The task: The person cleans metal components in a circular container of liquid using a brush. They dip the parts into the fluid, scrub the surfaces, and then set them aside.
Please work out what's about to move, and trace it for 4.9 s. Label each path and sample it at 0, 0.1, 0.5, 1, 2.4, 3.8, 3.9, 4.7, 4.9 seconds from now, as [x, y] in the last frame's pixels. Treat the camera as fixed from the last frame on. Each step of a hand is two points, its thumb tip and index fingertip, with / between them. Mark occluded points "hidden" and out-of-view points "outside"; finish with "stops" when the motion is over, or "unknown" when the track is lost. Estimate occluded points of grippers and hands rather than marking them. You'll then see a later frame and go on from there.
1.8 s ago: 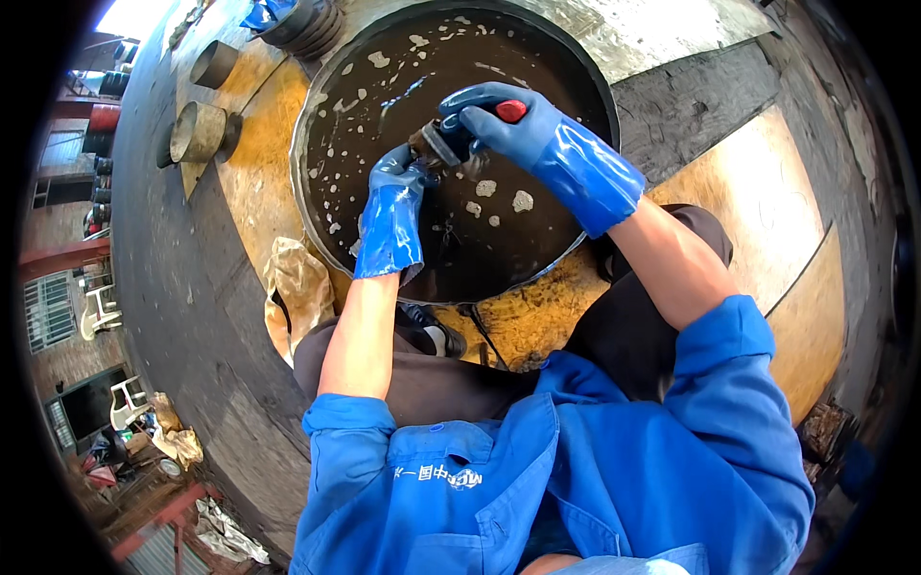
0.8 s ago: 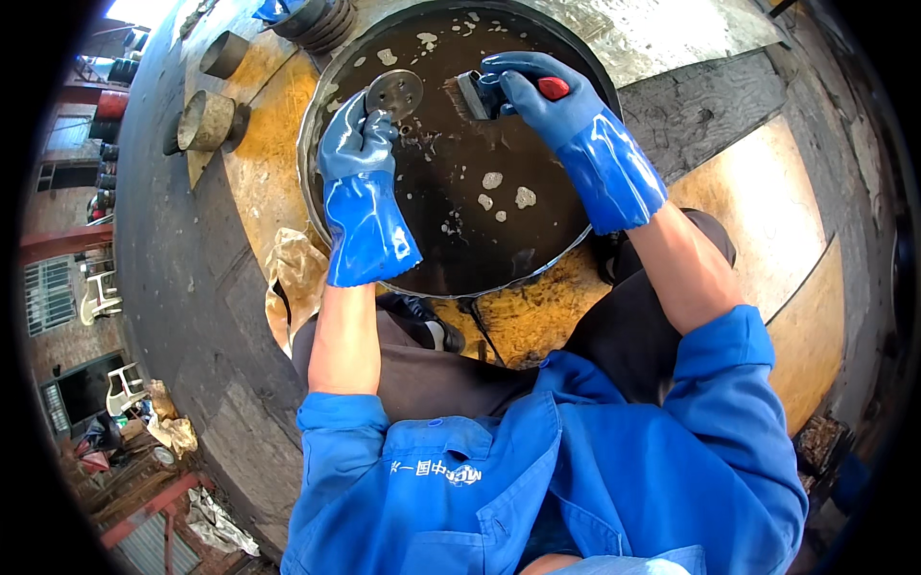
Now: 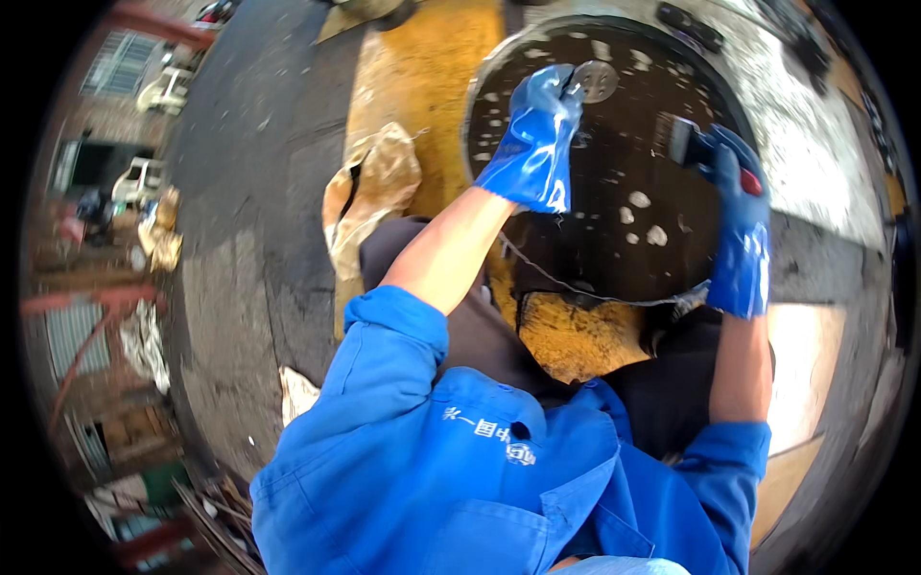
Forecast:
red-handled brush: [699, 149] [695, 149] [674, 159] [687, 162] [720, 169] [704, 170] [705, 172] [707, 179] [705, 179]
perforated metal disc: [593, 82] [537, 55] [308, 146] hidden hidden hidden hidden hidden hidden
left hand: [574, 88]/[575, 83] [519, 69]/[521, 64] [304, 156]/[303, 149] [365, 102]/[359, 88] [636, 212]/[655, 202] [637, 211]/[640, 205] [635, 217]/[644, 212] [642, 235]/[643, 232] [650, 239]/[648, 235]
right hand: [720, 149]/[715, 132] [720, 148]/[714, 133] [700, 157]/[695, 141] [704, 158]/[699, 140] [726, 155]/[725, 143] [713, 156]/[710, 148] [710, 155]/[707, 147] [714, 164]/[712, 152] [714, 166]/[712, 154]

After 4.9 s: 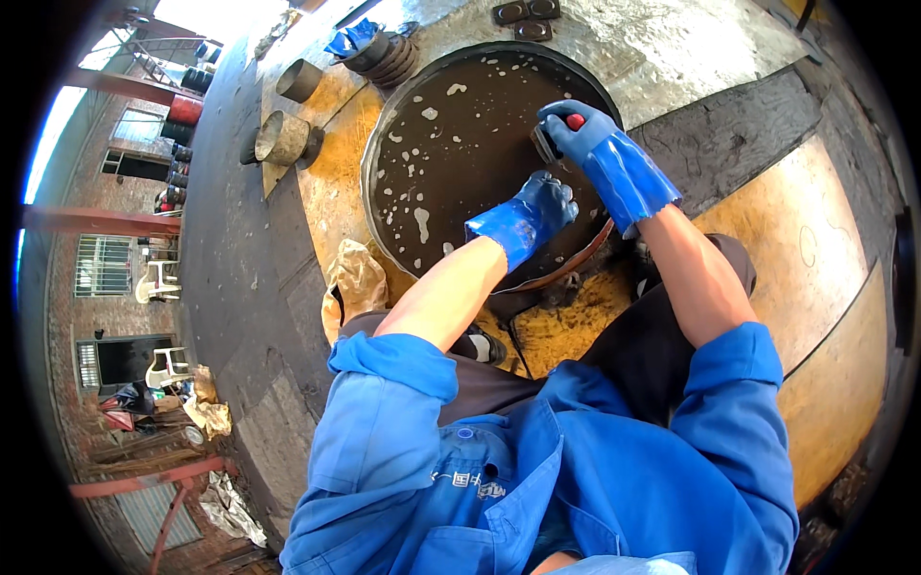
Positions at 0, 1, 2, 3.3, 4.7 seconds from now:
red-handled brush: [551, 137] [551, 142] [505, 163] [504, 158] [501, 168]
perforated metal disc with raised rim: hidden [521, 180] [481, 191] [474, 187] [481, 179]
left hand: [559, 215]/[557, 213] [527, 184]/[523, 180] [495, 192]/[491, 185] [483, 200]/[484, 185] [490, 196]/[497, 184]
right hand: [547, 120]/[545, 112] [544, 128]/[543, 124] [508, 141]/[497, 141] [507, 145]/[501, 142] [497, 149]/[491, 149]

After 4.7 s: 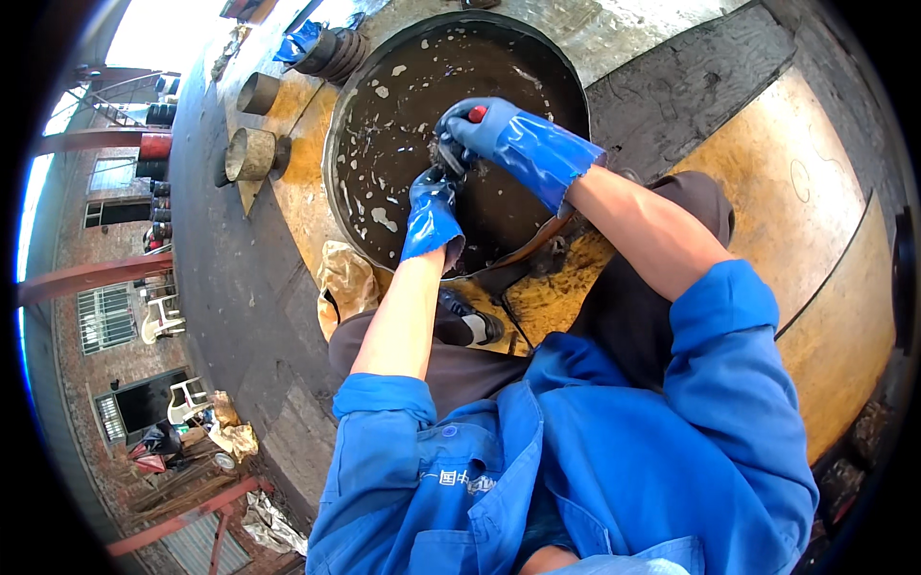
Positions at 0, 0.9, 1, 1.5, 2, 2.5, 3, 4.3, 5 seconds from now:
red-handled brush: [458, 145] [469, 126] [454, 142] [454, 170] [463, 150] [467, 141] [451, 154] [486, 172] [488, 135]
left hand: [456, 175]/[461, 161] [447, 168]/[449, 151] [450, 164]/[452, 149] [434, 159]/[449, 155] [451, 179]/[456, 175] [453, 182]/[453, 174] [455, 181]/[457, 171] [468, 164]/[472, 160] [455, 160]/[458, 164]
right hand: [450, 127]/[444, 128] [459, 129]/[458, 122] [453, 140]/[452, 131] [465, 160]/[464, 155] [462, 152]/[455, 148] [454, 125]/[452, 125] [449, 130]/[443, 132] [473, 151]/[471, 154] [473, 116]/[472, 119]

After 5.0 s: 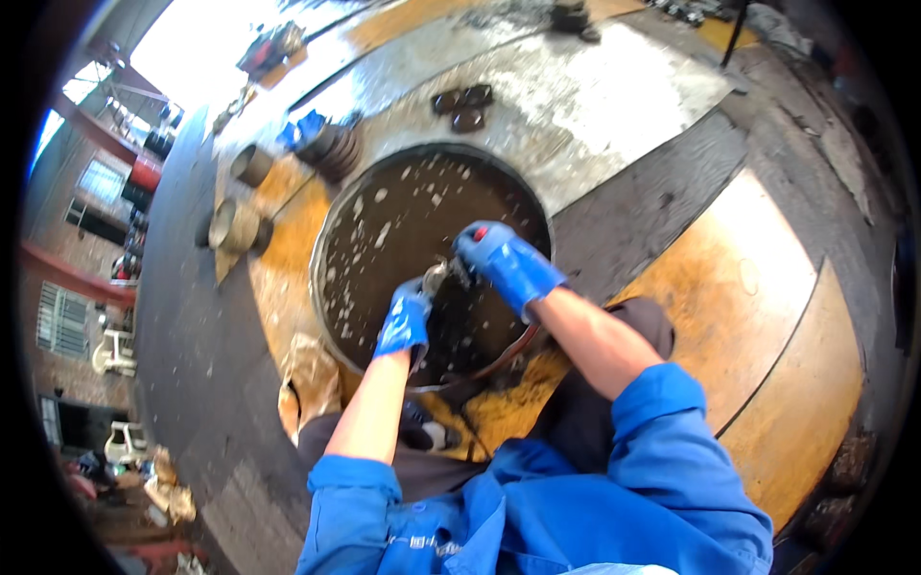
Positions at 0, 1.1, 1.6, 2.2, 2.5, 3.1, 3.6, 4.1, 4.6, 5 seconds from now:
red-handled brush: [466, 259] [451, 255] [467, 247] [458, 279] [457, 267] [469, 266] [457, 247] [435, 264] [452, 278] [458, 254]
perforated metal disc with raised rim: [436, 277] [434, 265] [439, 271] [433, 270] [436, 273] [442, 267] [429, 263] [409, 283] [426, 283] [426, 275]
left hand: [434, 278]/[435, 281] [443, 286]/[445, 271] [440, 281]/[445, 268] [442, 279]/[452, 272] [439, 271]/[449, 276] [449, 270]/[456, 273] [423, 272]/[426, 266] [405, 292]/[407, 289] [420, 290]/[420, 289] [416, 286]/[419, 289]
right hand: [455, 240]/[454, 242] [452, 238]/[444, 236] [468, 229]/[462, 229] [455, 265]/[450, 267] [458, 253]/[452, 253] [468, 250]/[467, 247] [458, 228]/[454, 229] [442, 249]/[436, 248] [456, 259]/[451, 257] [465, 232]/[460, 230]

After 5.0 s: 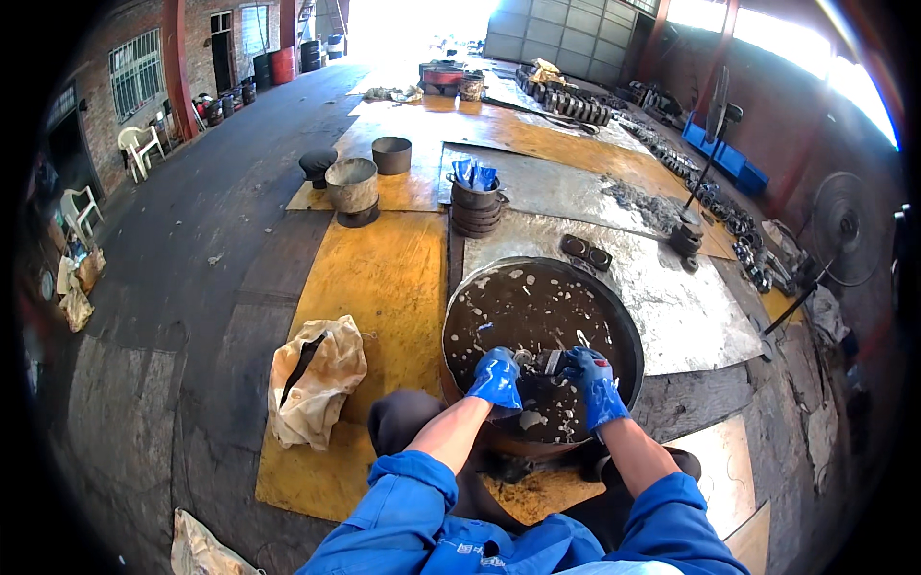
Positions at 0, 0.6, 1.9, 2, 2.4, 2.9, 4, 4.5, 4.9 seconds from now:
red-handled brush: [561, 362] [544, 362] [559, 369] [557, 373] [565, 367] [570, 350] [552, 349] [570, 341] [566, 351]
perforated metal disc with raised rim: [522, 361] [512, 352] [553, 350] [553, 356] [551, 367] [514, 351] [517, 348] [524, 335] [550, 348]
left hand: [510, 364]/[508, 367] [503, 356]/[503, 360] [539, 343]/[541, 340] [543, 341]/[546, 338] [540, 361]/[543, 357] [511, 351]/[510, 352] [518, 353]/[519, 348] [518, 336]/[520, 335] [546, 350]/[553, 346]
right hand: [579, 351]/[572, 348] [568, 355]/[559, 352] [564, 351]/[558, 356] [562, 354]/[557, 359] [560, 358]/[555, 361] [586, 338]/[576, 339] [573, 339]/[560, 337] [588, 335]/[578, 333] [572, 346]/[567, 338]

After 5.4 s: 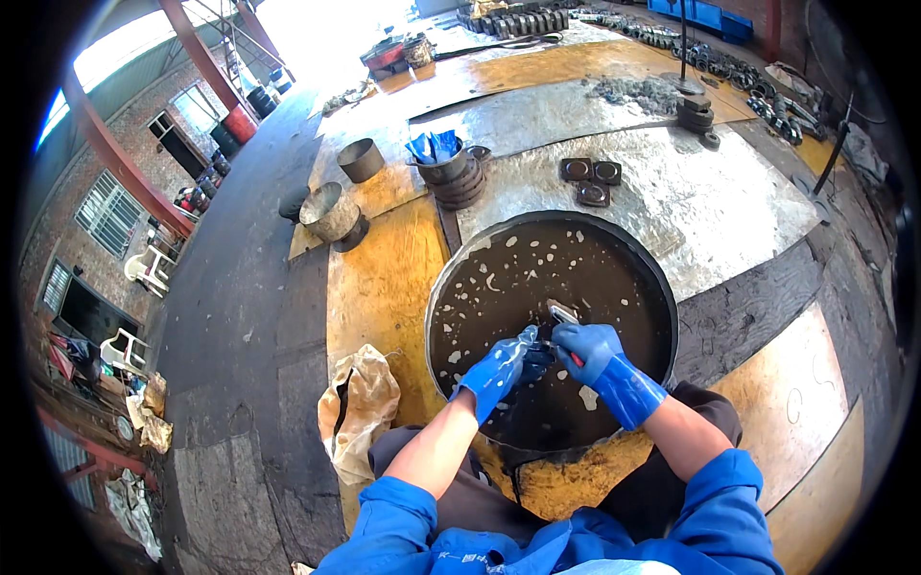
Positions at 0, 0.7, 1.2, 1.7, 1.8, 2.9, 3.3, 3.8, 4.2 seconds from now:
red-handled brush: [567, 329] [566, 320] [560, 324] [553, 328] [556, 330] [561, 344] [563, 341] [568, 351] [578, 336]
perforated metal disc with raised rim: [537, 355] [529, 342] [522, 341] [518, 340] [520, 340] [530, 342] [533, 341] stops
left hand: [533, 331]/[548, 345] [531, 342]/[538, 338] [528, 344]/[530, 336] [523, 341]/[520, 336] [520, 343]/[518, 335] [525, 347]/[532, 335] [527, 345]/[531, 341] [536, 345]/[542, 343] [532, 332]/[531, 329]
right hand: [563, 352]/[560, 346] [569, 331]/[562, 322] [569, 318]/[560, 314] [570, 316]/[560, 315] [568, 317]/[558, 315] [567, 328]/[560, 331] [570, 333]/[563, 332] [577, 339]/[569, 338] [589, 329]/[581, 326]

